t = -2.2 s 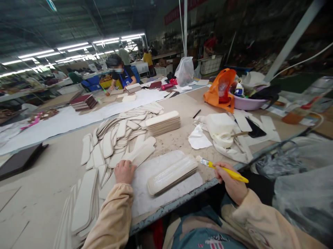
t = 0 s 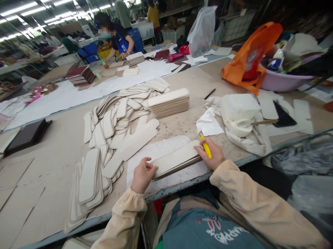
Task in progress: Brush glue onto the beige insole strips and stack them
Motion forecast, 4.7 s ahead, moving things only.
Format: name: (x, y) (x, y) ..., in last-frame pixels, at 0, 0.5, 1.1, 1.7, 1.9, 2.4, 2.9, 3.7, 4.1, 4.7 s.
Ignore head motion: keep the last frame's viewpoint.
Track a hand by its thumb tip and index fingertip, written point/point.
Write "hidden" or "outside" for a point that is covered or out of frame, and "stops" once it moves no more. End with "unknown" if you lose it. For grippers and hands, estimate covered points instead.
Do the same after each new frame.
yellow-handled glue brush: (204, 145) (183, 157) (203, 146) (210, 141) (209, 131) (220, 110) (229, 109) (213, 128) (179, 156) (186, 141)
beige insole strip: (176, 158) (175, 159) (173, 160) (175, 158) (173, 155) (188, 157) (196, 161) (184, 165) (177, 169) (174, 171)
wider beige insole strip: hidden hidden hidden hidden hidden (189, 162) (198, 166) (186, 168) hidden hidden
left hand: (156, 167)/(151, 160) (157, 165)/(153, 162) (157, 166)/(154, 161) (155, 166)/(154, 160) (159, 162)/(156, 151) (178, 165)/(181, 169) (194, 190)/(194, 183) (180, 188)/(177, 176) (172, 184)/(170, 177) (171, 185)/(168, 180)
right hand: (196, 147)/(200, 145) (179, 164)/(179, 161) (195, 154)/(198, 148) (199, 146)/(205, 141) (197, 140)/(205, 134) (205, 122)/(215, 113) (213, 122)/(223, 111) (202, 134)/(208, 130) (173, 168)/(175, 162) (182, 153)/(183, 145)

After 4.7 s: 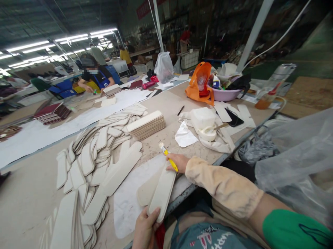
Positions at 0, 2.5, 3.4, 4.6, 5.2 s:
yellow-handled glue brush: (169, 157) hidden (160, 180) (181, 154) (157, 186)
beige insole strip: (163, 192) (144, 120) stops
left hand: (161, 207)/(159, 203) (148, 202)/(137, 183) (150, 204)/(133, 186) stops

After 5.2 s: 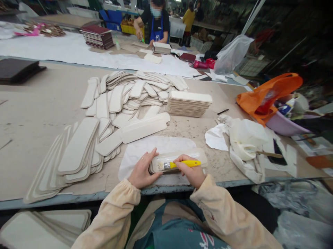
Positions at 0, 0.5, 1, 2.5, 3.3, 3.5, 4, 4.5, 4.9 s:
yellow-handled glue brush: (180, 165) (213, 158) (209, 161) (180, 161) (206, 169) (184, 180) (234, 168) (237, 173) (240, 172)
left hand: (160, 173)/(155, 149) (160, 171)/(158, 150) (159, 170)/(157, 150) (158, 170)/(154, 148) (158, 169)/(155, 149) (158, 170)/(155, 150) (154, 163)/(152, 147) (138, 136)/(135, 129) (135, 133)/(132, 134)
right hand: (176, 161)/(176, 165) (208, 156)/(207, 160) (206, 159)/(203, 159) (178, 158)/(175, 161) (204, 167)/(199, 164) (183, 178)/(178, 174) (230, 164)/(226, 161) (233, 170)/(229, 166) (234, 170)/(230, 163)

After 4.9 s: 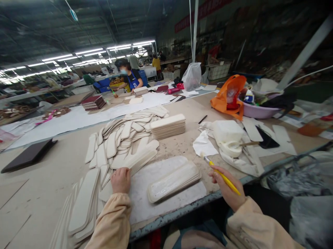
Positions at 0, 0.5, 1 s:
yellow-handled glue brush: (221, 174) (213, 175) (205, 169)
beige insole strip: (137, 158) (179, 200) (174, 182)
left hand: (130, 169)/(129, 171) (159, 208)/(159, 213) (154, 199)/(150, 192)
right hand: (215, 174)/(212, 168) (207, 182)/(211, 177) (196, 173)/(202, 170)

